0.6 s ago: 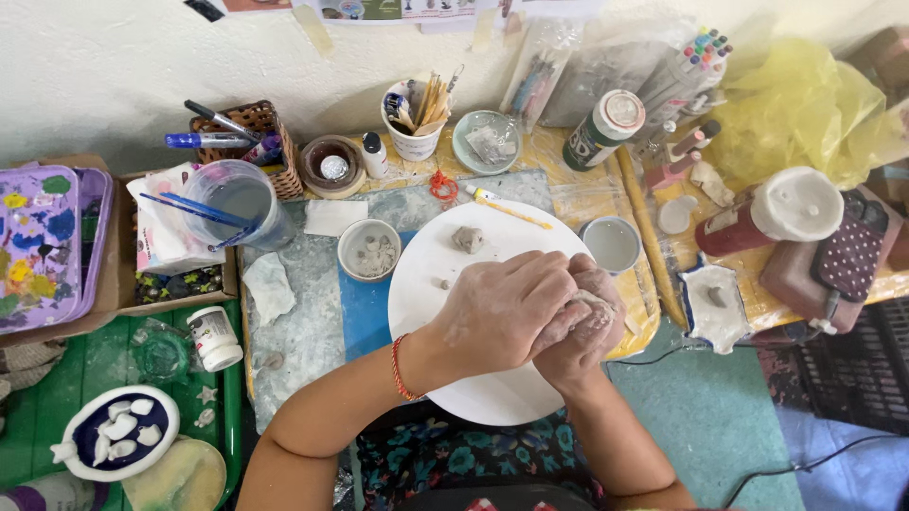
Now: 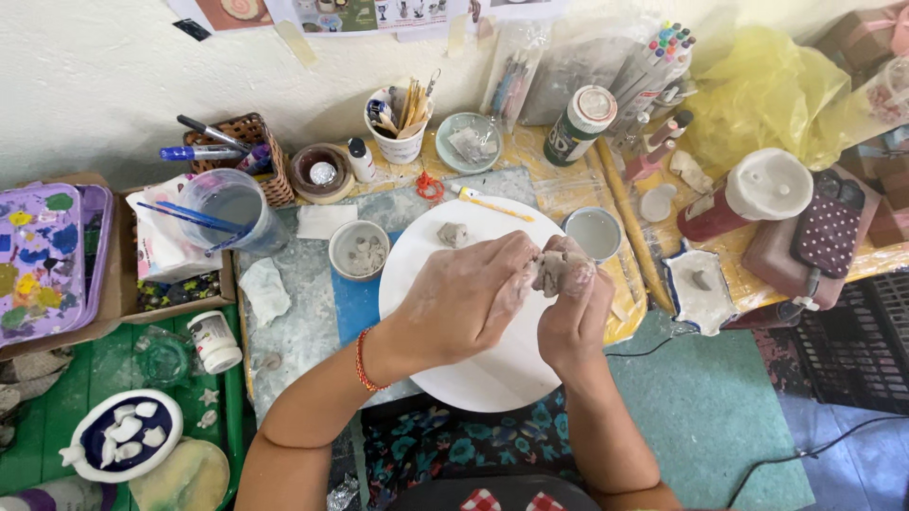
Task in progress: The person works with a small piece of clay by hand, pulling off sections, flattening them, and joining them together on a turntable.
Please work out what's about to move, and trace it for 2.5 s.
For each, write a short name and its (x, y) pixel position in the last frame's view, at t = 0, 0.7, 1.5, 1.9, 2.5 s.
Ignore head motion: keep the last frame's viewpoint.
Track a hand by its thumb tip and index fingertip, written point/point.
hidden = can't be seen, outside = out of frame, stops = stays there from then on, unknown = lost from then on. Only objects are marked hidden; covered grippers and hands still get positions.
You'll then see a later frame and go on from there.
lump of gray clay: (557, 271) (545, 254) (533, 250) (536, 255) (551, 258)
left hand: (525, 282)/(531, 253) (529, 242)/(525, 231) (515, 229)/(511, 216) (511, 210)/(508, 206) (541, 267)/(533, 244)
right hand: (586, 260)/(543, 273) (548, 240)/(524, 250) (535, 242)/(509, 238) (548, 250)/(521, 257) (556, 263)/(529, 256)

